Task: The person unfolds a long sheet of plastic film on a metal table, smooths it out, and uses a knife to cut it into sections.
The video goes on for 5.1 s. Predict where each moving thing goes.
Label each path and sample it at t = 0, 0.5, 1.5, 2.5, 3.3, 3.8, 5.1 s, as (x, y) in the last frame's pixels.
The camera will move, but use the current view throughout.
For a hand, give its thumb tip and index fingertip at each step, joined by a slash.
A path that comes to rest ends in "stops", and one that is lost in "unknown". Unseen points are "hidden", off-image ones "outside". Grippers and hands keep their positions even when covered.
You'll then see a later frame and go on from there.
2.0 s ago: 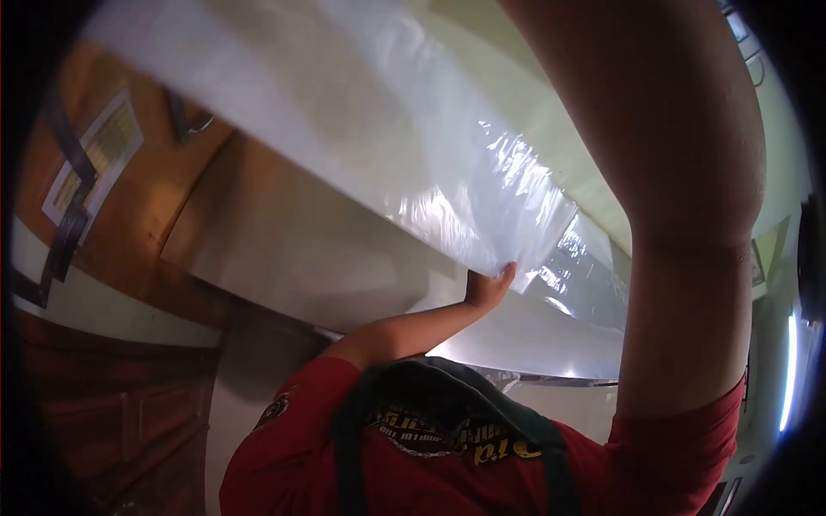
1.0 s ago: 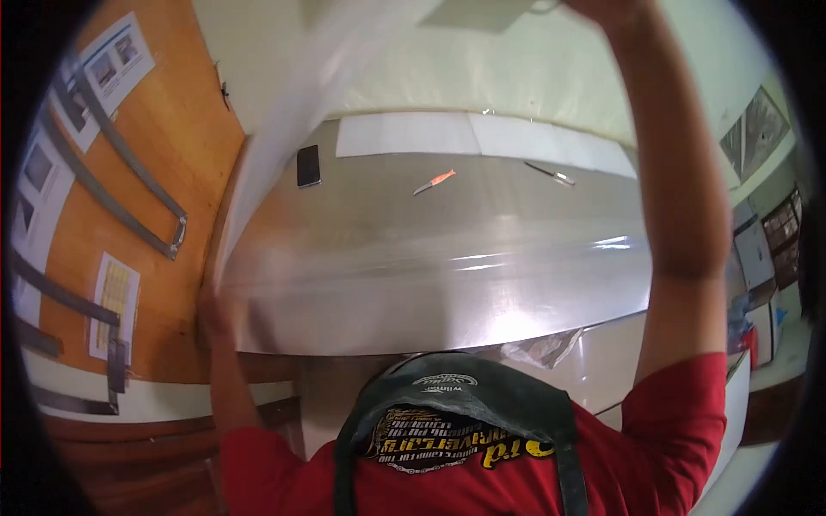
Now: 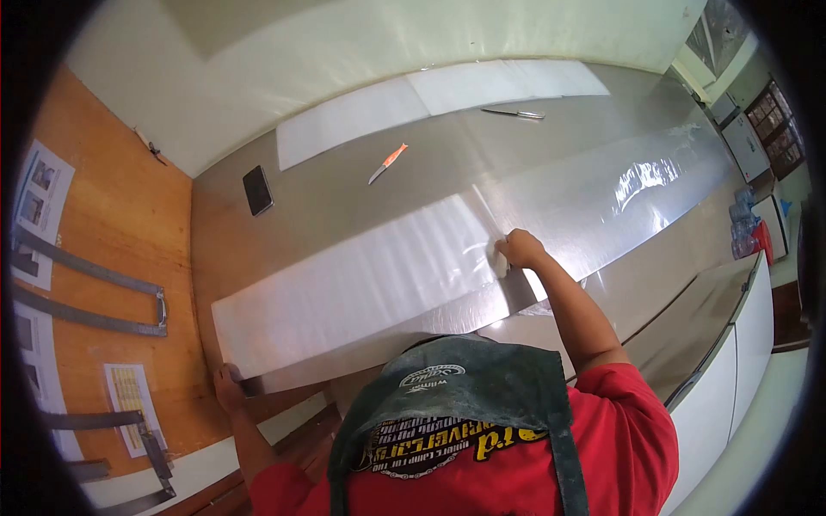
large steel knife: (514, 114) (514, 114) (519, 108) (500, 202) (497, 208) (520, 246) (558, 322)
left hand: (229, 377)/(226, 368) (230, 367)/(224, 361) (472, 191)/(464, 170) (476, 200)/(468, 179) (475, 200)/(468, 180) (474, 202)/(468, 181) (540, 218)/(533, 181)
right hand: (497, 245)/(509, 250) (498, 252)/(508, 246) (537, 125)/(537, 113) (507, 221)/(503, 202) (505, 229)/(499, 210) (529, 268)/(523, 247) (560, 342)/(567, 331)

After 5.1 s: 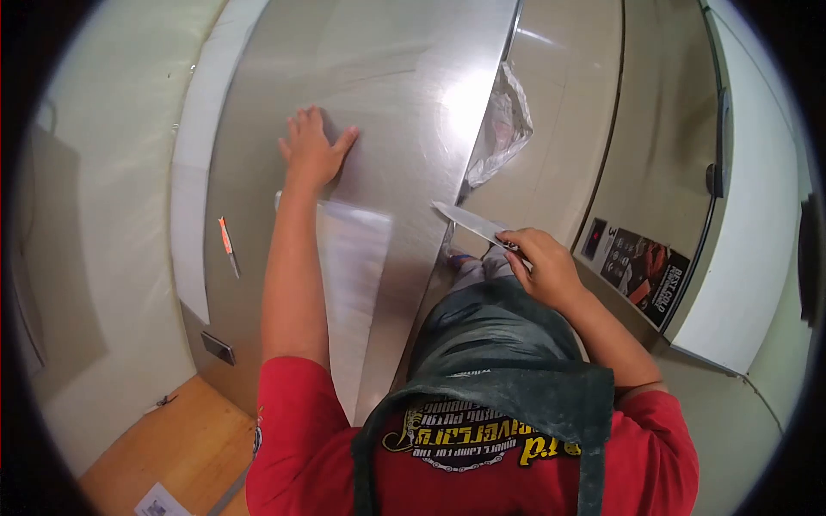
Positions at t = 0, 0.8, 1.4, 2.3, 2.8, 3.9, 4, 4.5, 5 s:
long folded translucent plastic film: (346, 297) (306, 310) (306, 312) (313, 307) stops
large steel knife: (488, 232) (470, 248) (459, 252) (392, 230) (392, 219) (361, 208) (364, 208) (352, 204) (342, 201)
left hand: (356, 132)/(310, 110) (298, 189)/(289, 185) (297, 191)/(287, 191) (351, 205)/(297, 199) (346, 210)/(298, 196) (338, 212)/(297, 199) (336, 212)/(296, 199) unknown
right hand: (512, 253)/(507, 234) (486, 270)/(486, 256) (475, 274)/(476, 262) (408, 240)/(407, 237) (418, 224)/(417, 222) (394, 210)/(380, 204) (398, 209)/(384, 202) (387, 204)/(375, 198) (378, 197)/(365, 193)

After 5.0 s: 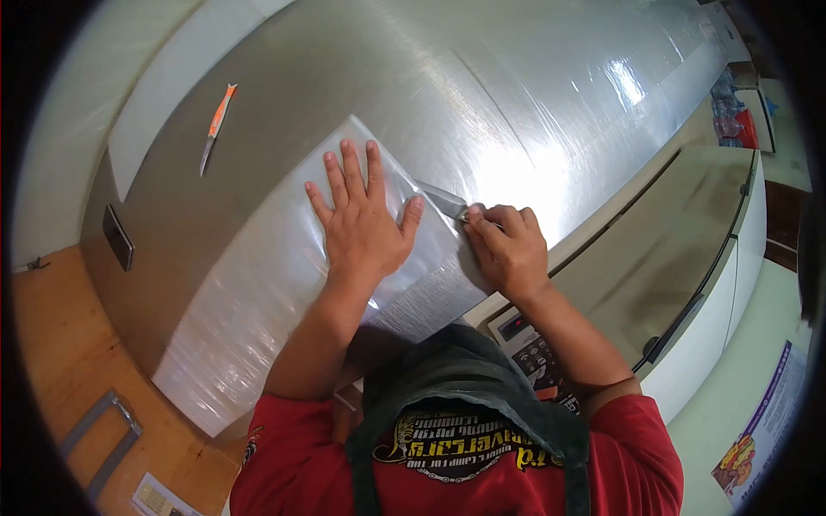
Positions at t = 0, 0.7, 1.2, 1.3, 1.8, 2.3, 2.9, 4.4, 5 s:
long folded translucent plastic film: (281, 277) (281, 277) (281, 277) (281, 277) (281, 277) (281, 277) (281, 277) (235, 366) (222, 397)
large steel knife: (453, 208) (442, 187) (418, 164) (427, 166) (388, 141) (444, 82) (455, 98) stops
right hand: (477, 227)/(476, 216) (458, 203)/(458, 194) (439, 180)/(438, 170) (447, 182)/(446, 172) (413, 157)/(412, 148) (462, 113)/(463, 92) (405, 249)/(367, 226) (195, 430)/(228, 418) (172, 439)/(188, 426)

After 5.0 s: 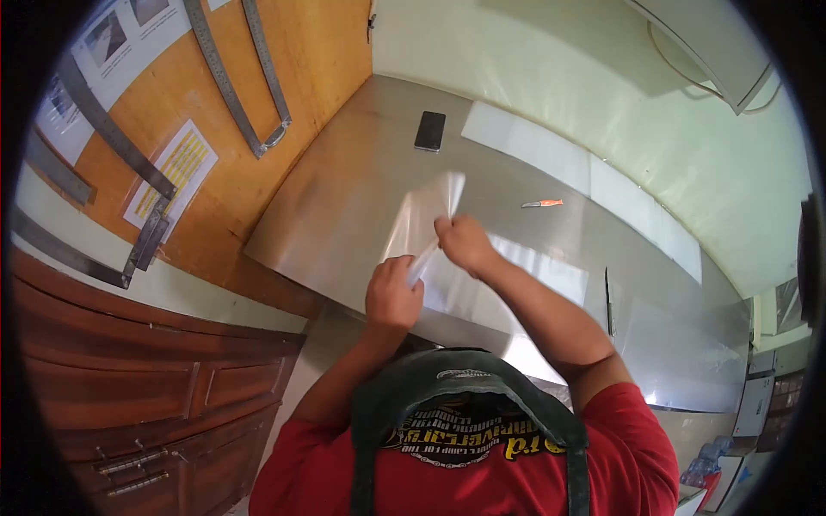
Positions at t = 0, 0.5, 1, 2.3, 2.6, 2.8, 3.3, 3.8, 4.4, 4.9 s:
long folded translucent plastic film: (458, 264) (385, 147) (496, 64) (487, 295) (487, 295) (487, 295) (487, 295) (486, 295) (488, 285) (495, 281)
large steel knife: (608, 303) (608, 303) (608, 303) (608, 303) (608, 303) (609, 303) (566, 379) (528, 390) (532, 380) (530, 377)
left hand: (418, 279)/(412, 266) (438, 230)/(417, 219) (296, 189)/(288, 178) (583, 291)/(588, 281) (585, 291)/(593, 276) (584, 291)/(588, 277) (578, 302)/(585, 283) (581, 302)/(581, 288) stops
right hand: (438, 223)/(444, 239) outside unknown

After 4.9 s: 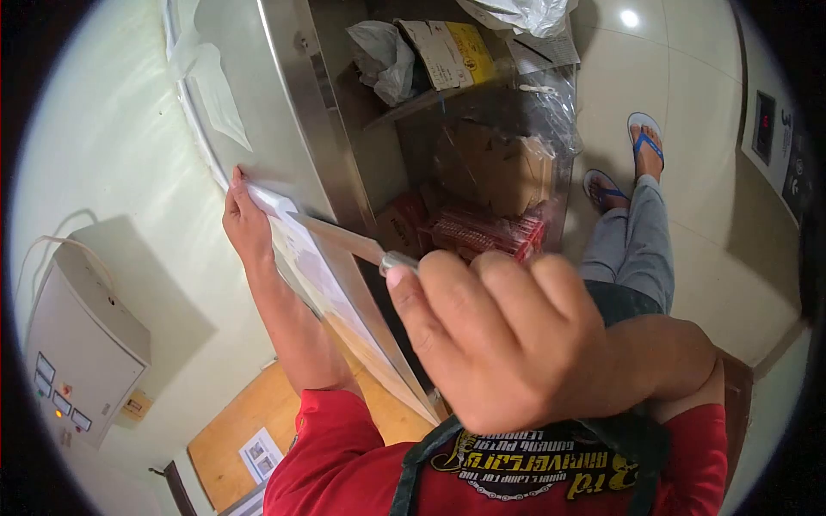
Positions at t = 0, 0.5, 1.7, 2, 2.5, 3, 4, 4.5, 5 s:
long folded translucent plastic film: (329, 290) (314, 285) (358, 294) stops
large steel knife: (372, 253) (385, 275) (305, 214) (300, 215) (290, 212) (281, 194) (266, 172) (264, 177) (260, 171)
left hand: (234, 180)/(242, 169) (235, 183)/(245, 173) (234, 202)/(221, 207) (238, 194)/(227, 202) (239, 196)/(228, 199) unknown
right hand: (444, 298)/(446, 286) (442, 313)/(453, 300) (294, 278)/(255, 263) (283, 266)/(249, 253) (268, 241)/(243, 233) (250, 217)/(235, 220) (243, 190)/(223, 194) (239, 195)/(226, 200) (235, 191)/(223, 195)

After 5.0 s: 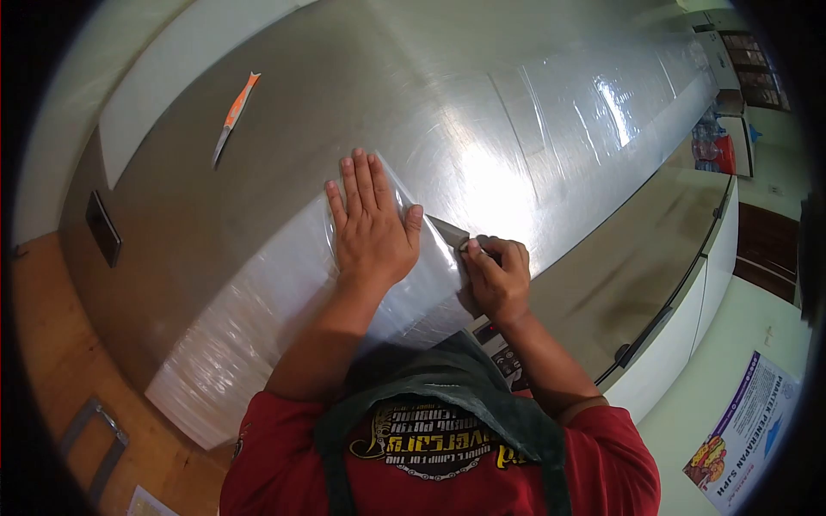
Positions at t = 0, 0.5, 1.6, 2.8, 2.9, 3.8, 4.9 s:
long folded translucent plastic film: (290, 297) (290, 297) (290, 297) (290, 297) (290, 297) (265, 324) (256, 341)
large steel knife: (457, 239) (441, 222) (429, 200) (436, 132) stops
right hand: (471, 252)/(473, 248) (453, 239)/(456, 232) (442, 221)/(445, 210) (421, 263)/(413, 237) (420, 269)/(414, 243) (409, 248)/(434, 213) (403, 275)/(419, 248)

